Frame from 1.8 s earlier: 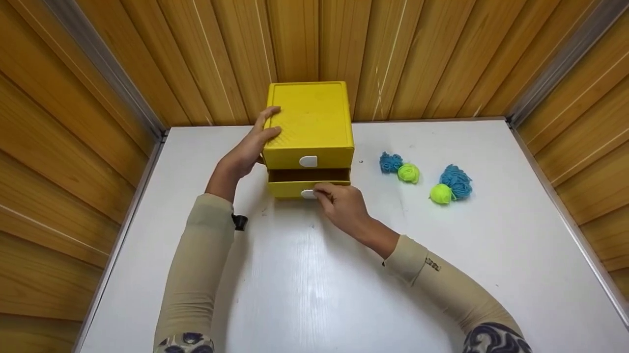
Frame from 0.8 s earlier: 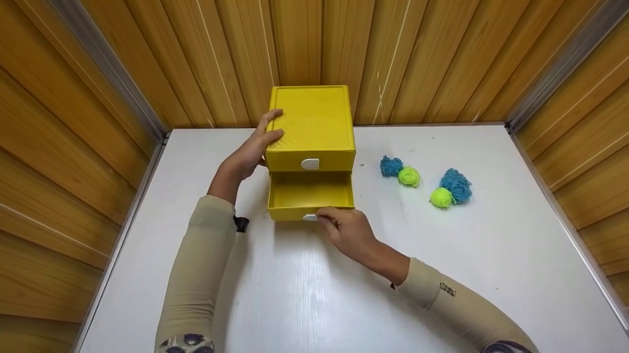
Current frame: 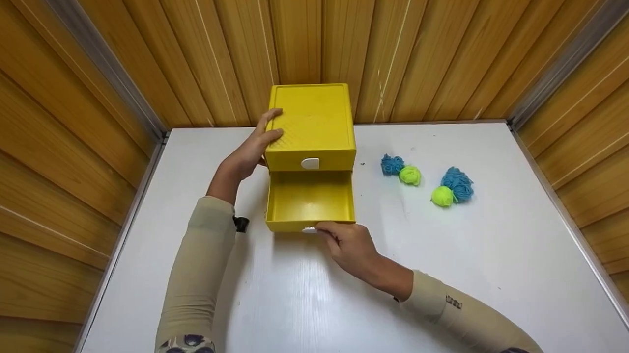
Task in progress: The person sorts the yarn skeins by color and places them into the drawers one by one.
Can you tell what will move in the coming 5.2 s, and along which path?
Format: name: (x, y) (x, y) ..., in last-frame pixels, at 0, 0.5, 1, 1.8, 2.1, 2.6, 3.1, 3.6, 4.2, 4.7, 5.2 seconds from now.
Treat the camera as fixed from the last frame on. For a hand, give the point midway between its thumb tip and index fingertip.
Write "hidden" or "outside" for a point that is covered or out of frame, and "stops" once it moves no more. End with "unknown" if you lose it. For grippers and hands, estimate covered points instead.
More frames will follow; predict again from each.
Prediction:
right hand: (322, 234) (323, 238) (326, 241) (387, 210) (414, 201) (454, 196) (450, 195) stops

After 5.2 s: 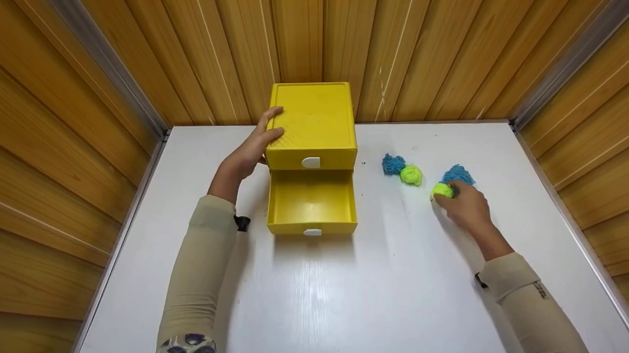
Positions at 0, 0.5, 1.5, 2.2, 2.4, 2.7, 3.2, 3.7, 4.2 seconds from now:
neon green yarn ball: (442, 192) (431, 183) (400, 183) (371, 183) (359, 183) (335, 185) (307, 195) (294, 200) (292, 200)
right hand: (448, 193) (436, 185) (401, 186) (374, 187) (362, 188) (339, 190) (308, 199) (296, 203) (293, 203)

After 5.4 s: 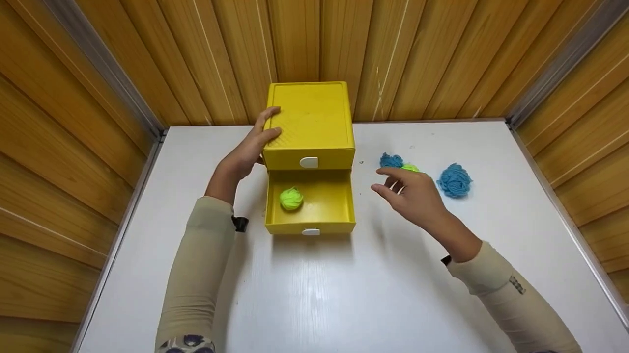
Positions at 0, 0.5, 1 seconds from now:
right hand: (379, 183) (402, 187) (406, 184)

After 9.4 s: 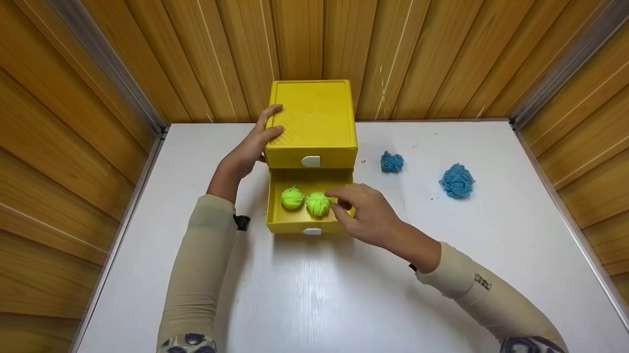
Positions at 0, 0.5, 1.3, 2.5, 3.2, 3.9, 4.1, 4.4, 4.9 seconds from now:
right hand: (334, 205) (333, 223) (326, 234) (320, 237) (319, 236) (320, 235) (320, 234) (322, 231) (322, 222)

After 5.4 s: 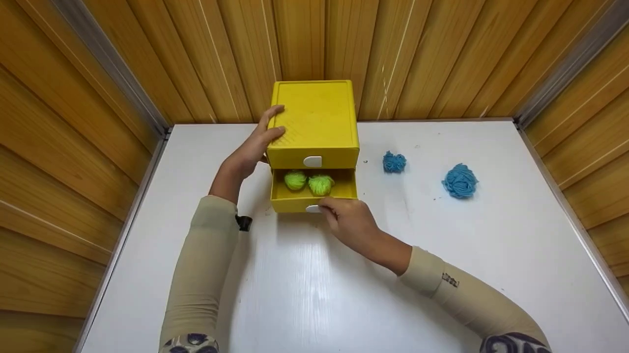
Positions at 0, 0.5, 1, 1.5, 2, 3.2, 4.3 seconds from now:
yellow plastic drawer with white handle: (313, 191) (313, 187) (312, 181) stops
right hand: (323, 212) (322, 200) (324, 189) (325, 184) (325, 182) (327, 188) (322, 197)

